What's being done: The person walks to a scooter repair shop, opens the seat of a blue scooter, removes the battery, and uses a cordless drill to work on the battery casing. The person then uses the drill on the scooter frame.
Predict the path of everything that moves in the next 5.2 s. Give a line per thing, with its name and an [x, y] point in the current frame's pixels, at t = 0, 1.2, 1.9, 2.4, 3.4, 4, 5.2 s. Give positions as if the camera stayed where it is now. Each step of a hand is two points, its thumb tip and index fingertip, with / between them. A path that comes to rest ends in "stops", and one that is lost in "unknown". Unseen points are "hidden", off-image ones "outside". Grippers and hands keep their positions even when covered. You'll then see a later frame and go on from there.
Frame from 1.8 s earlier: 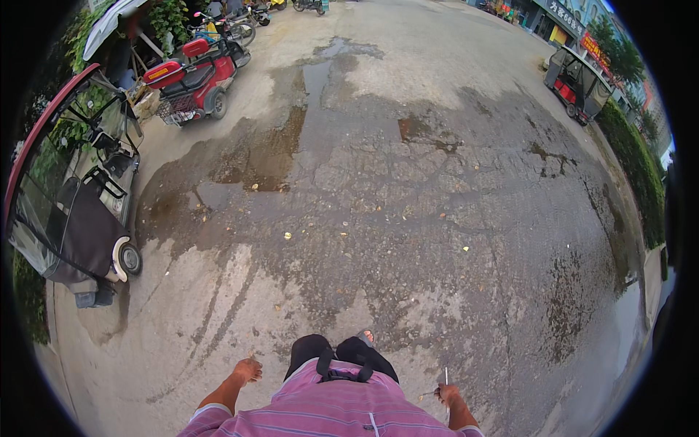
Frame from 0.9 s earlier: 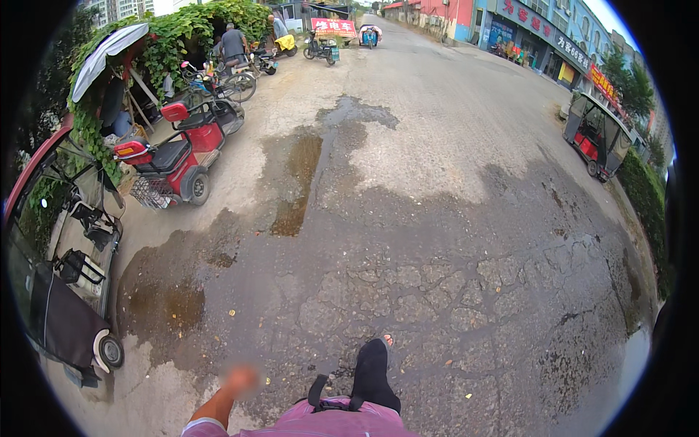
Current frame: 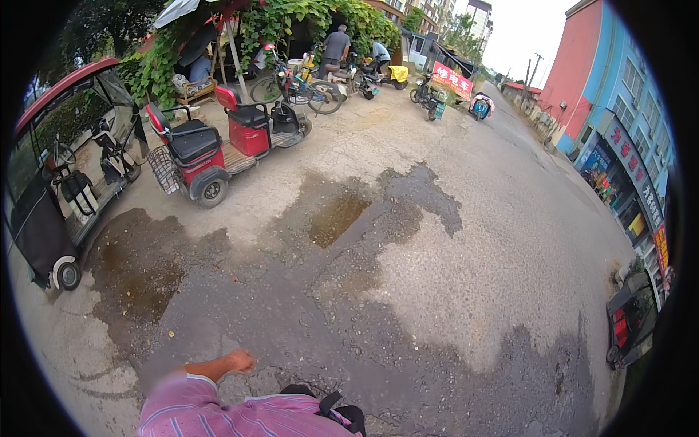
left hand: [259, 364]/[254, 368] [379, 264]/[376, 267] [452, 230]/[451, 233] [469, 185]/[466, 188] [487, 179]/[486, 180] [500, 173]/[500, 174] [502, 157]/[503, 158]
right hand: outside [488, 303]/[486, 310] [526, 257]/[524, 261] [518, 253]/[519, 256] [530, 220]/[531, 222] [536, 205]/[536, 207] [531, 178]/[531, 180]

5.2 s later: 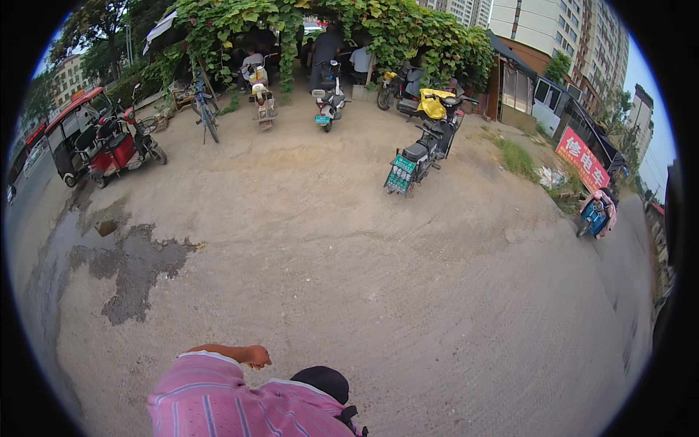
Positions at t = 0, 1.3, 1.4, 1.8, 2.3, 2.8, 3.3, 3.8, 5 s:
metal T-handle socket wrench: hidden hidden hidden hidden [604, 342] [610, 334] [616, 327] [611, 330] hidden
left hand: [270, 363]/[263, 366] [475, 336]/[472, 340] [483, 325]/[480, 329] [543, 278]/[538, 280] [558, 294]/[556, 296] [588, 259]/[585, 260] [585, 281]/[584, 282] [600, 267]/[598, 268] [608, 248]/[607, 250]
right hand: outside [570, 368]/[567, 373] [570, 365]/[567, 370] [560, 382]/[558, 386] [602, 344]/[599, 345] [583, 356]/[580, 357] [616, 328]/[614, 329] [610, 329]/[608, 331] [616, 308]/[615, 310]

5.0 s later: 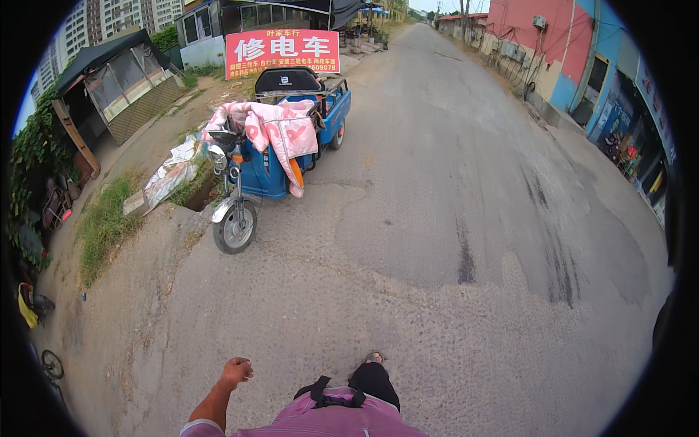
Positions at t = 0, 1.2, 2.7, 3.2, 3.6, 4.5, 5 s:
metal T-handle socket wrench: hidden hidden [467, 123] [462, 116] [459, 112] [445, 83] [439, 71]
left hand: [248, 363]/[249, 363] [345, 171]/[344, 175] [396, 124]/[394, 127] [396, 94]/[395, 96] [400, 97]/[399, 99] [394, 73]/[393, 75] [400, 76]/[400, 78]
right hand: outside [446, 278]/[442, 284] [465, 122]/[464, 125] [452, 130]/[451, 132] [456, 111]/[455, 114] [442, 102]/[442, 104] [439, 71]/[439, 72]

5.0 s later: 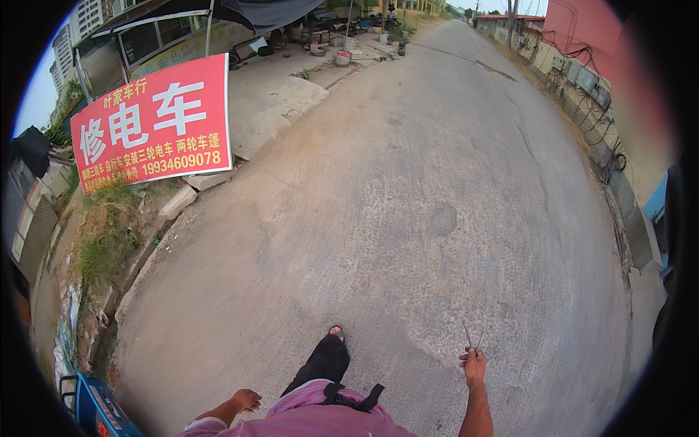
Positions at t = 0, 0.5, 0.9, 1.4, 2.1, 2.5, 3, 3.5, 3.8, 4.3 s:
metal T-handle socket wrench: [472, 343] [471, 264] [465, 218] [455, 155] [443, 105] [435, 92] [428, 80] [423, 70] [420, 65] [416, 58]
left hand: [259, 396]/[260, 399] [283, 255]/[279, 257] [317, 236]/[318, 242] [331, 144]/[330, 146] [350, 126]/[351, 129] [357, 87]/[355, 89] [364, 96]/[362, 97] [363, 63]/[362, 65] [368, 63]/[367, 65] [368, 62]/[368, 63]
right hand: [472, 350]/[466, 351] [424, 370]/[420, 375] [463, 221]/[461, 225] [437, 206]/[437, 211] [440, 107]/[443, 110] [425, 122]/[426, 123] [426, 80]/[429, 82] [418, 89]/[418, 89] [419, 87]/[419, 88] [415, 58]/[415, 59]

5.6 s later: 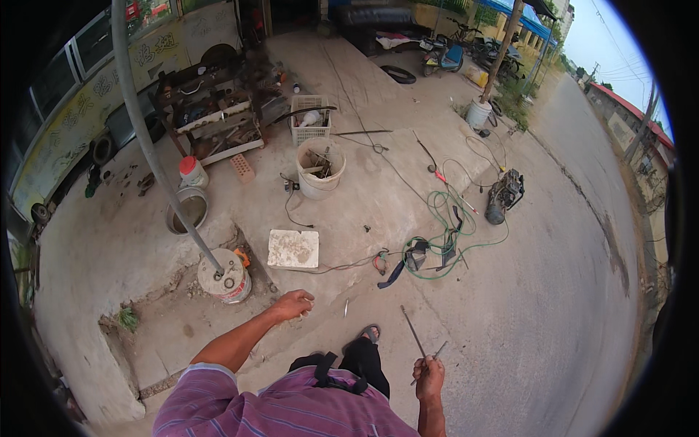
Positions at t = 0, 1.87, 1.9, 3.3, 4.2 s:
left hand: [313, 306]/[313, 301] [345, 127]/[344, 135] [345, 125]/[343, 133] [342, 59]/[341, 62] [333, 39]/[334, 41]
right hand: [430, 357]/[425, 363] [446, 106]/[448, 110] [444, 101]/[447, 104] [405, 56]/[406, 56] [371, 32]/[372, 32]

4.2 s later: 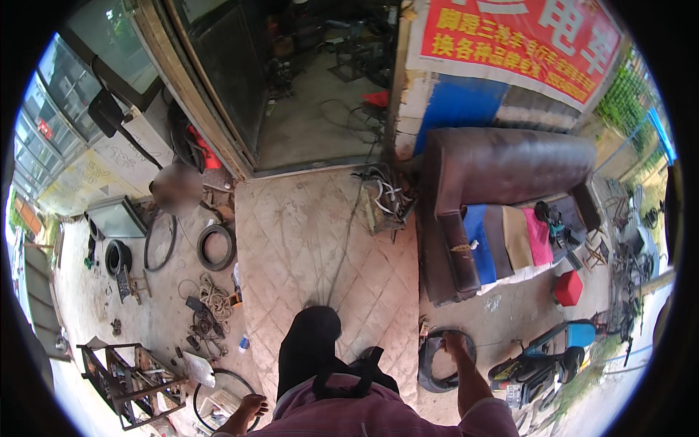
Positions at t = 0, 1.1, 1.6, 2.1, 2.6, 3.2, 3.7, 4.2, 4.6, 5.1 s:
left hand: [265, 399]/[267, 401] [230, 244]/[232, 249] [219, 185]/[220, 190] [245, 117]/[245, 119] [265, 70]/[262, 69] [296, 48]/[294, 52] [335, 45]/[330, 48] [338, 69]/[334, 70] [356, 95]/[355, 98] [422, 154]/[420, 157]
right hand: [444, 333]/[443, 338] [408, 210]/[407, 217] [388, 180]/[387, 186] [373, 132]/[370, 138] [384, 81]/[380, 84] [337, 81]/[333, 87] [295, 101]/[289, 108] [237, 180]/[238, 182] [237, 231]/[237, 229] [250, 271]/[252, 272]

